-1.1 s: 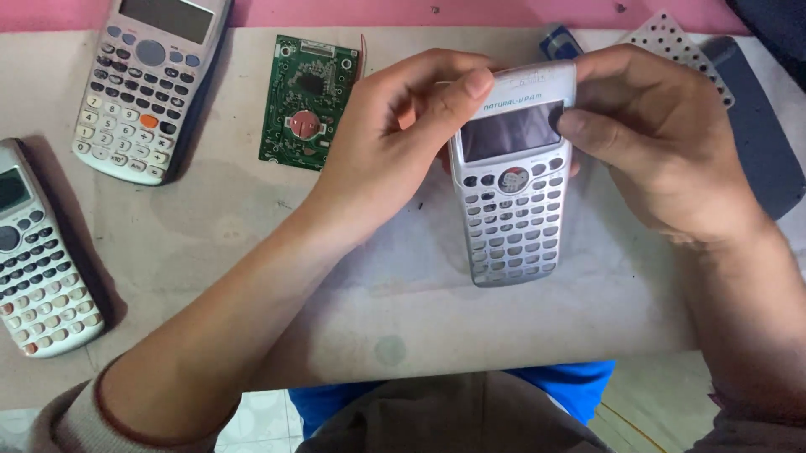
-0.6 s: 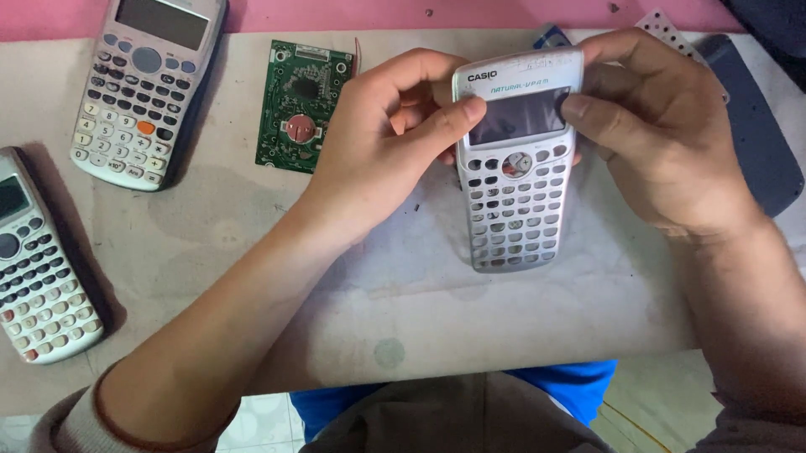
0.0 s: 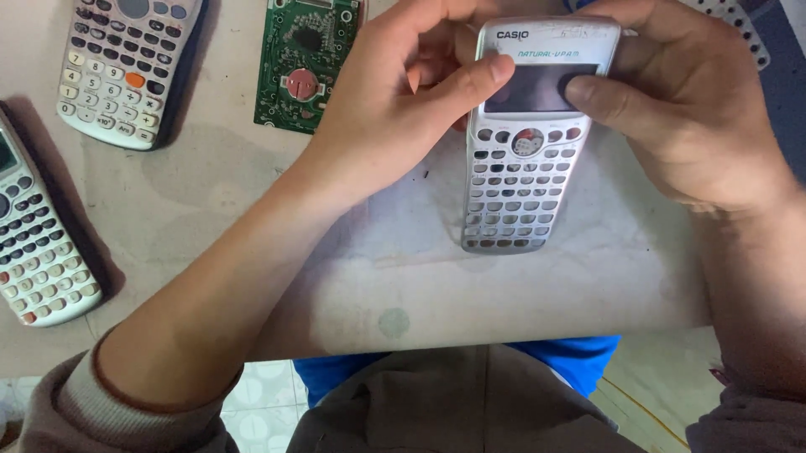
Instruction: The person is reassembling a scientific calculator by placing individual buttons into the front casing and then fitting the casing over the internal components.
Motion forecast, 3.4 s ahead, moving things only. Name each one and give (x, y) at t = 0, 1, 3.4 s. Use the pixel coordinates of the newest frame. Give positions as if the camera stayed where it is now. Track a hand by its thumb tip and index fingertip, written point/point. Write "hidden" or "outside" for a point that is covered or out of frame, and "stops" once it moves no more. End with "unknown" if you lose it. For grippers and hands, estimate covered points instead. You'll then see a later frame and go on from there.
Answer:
silver Casio calculator front casing: (526, 141) (522, 136) (408, 171)
left hand: (513, 65)/(512, 25) (509, 69)/(509, 51) (448, 100)/(438, 79)
right hand: (573, 89)/(577, 23) (582, 84)/(562, 14) outside/(719, 46)

